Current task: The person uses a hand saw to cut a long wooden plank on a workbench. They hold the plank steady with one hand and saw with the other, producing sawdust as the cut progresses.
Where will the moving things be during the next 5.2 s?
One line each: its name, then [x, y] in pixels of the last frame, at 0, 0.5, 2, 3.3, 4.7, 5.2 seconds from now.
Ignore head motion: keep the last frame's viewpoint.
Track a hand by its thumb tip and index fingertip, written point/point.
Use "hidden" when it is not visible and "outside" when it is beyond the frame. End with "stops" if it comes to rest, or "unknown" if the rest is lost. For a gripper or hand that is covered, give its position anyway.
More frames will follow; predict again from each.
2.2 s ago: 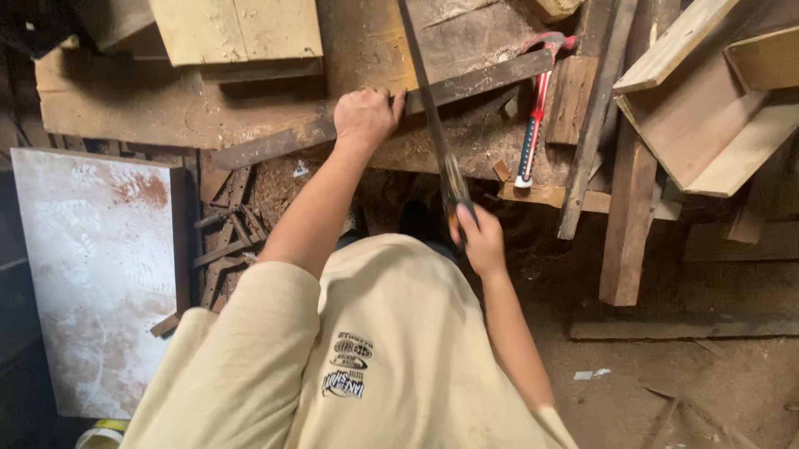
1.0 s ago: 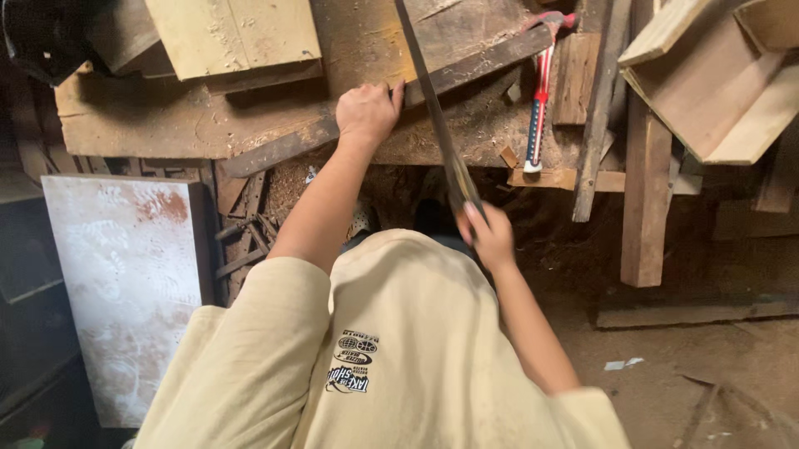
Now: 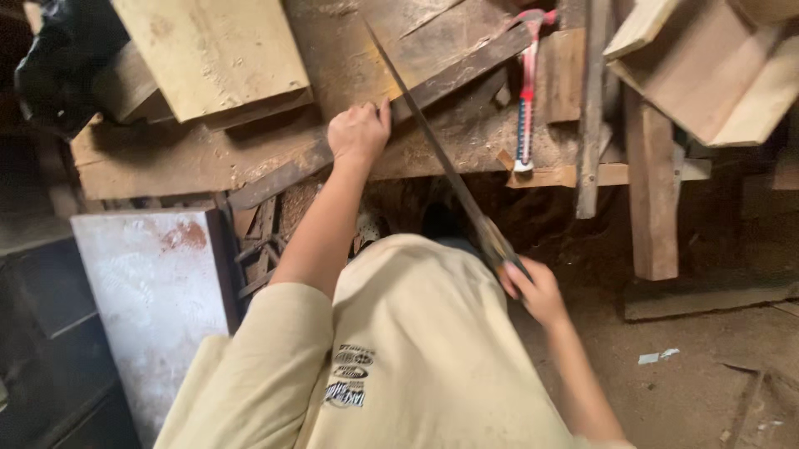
left hand: [387, 97]/[373, 117] [396, 100]/[373, 112] [391, 46]/[376, 65] [387, 37]/[372, 77] [378, 57]/[376, 95] [382, 56]/[378, 93]
right hand: [508, 262]/[506, 280] [465, 214]/[464, 231] [478, 209]/[471, 205] [514, 240]/[520, 231] [502, 278]/[500, 271] [502, 278]/[500, 268]

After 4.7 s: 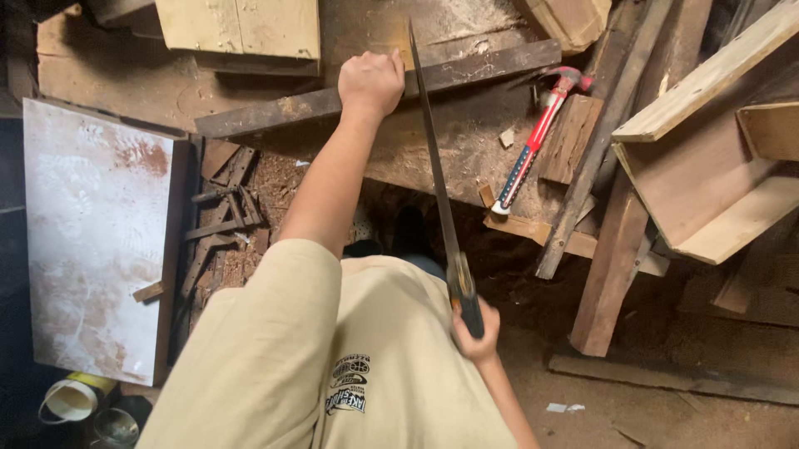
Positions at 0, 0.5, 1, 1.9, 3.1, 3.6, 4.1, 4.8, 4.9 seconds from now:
right hand: [456, 309]/[455, 301] [456, 306]/[456, 296] [443, 249]/[445, 244] [460, 312]/[461, 307] [459, 292]/[460, 286] [445, 235]/[445, 231] [447, 269]/[448, 266] [455, 271]/[456, 269] [446, 238]/[447, 234]

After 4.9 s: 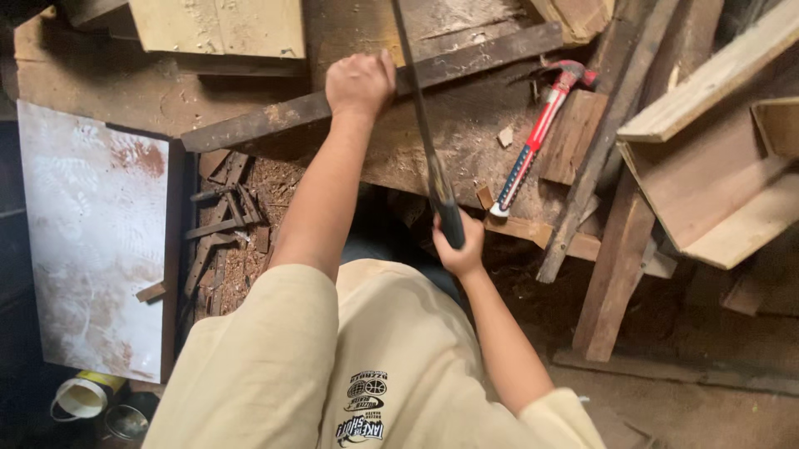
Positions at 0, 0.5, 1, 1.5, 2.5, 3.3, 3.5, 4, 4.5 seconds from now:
right hand: [438, 239]/[439, 236] [459, 313]/[459, 310] [457, 304]/[455, 298] [452, 265]/[449, 258] [465, 319]/[464, 315] [453, 264]/[453, 260] [450, 260]/[451, 256] [451, 246]/[450, 243] [459, 304]/[459, 302]

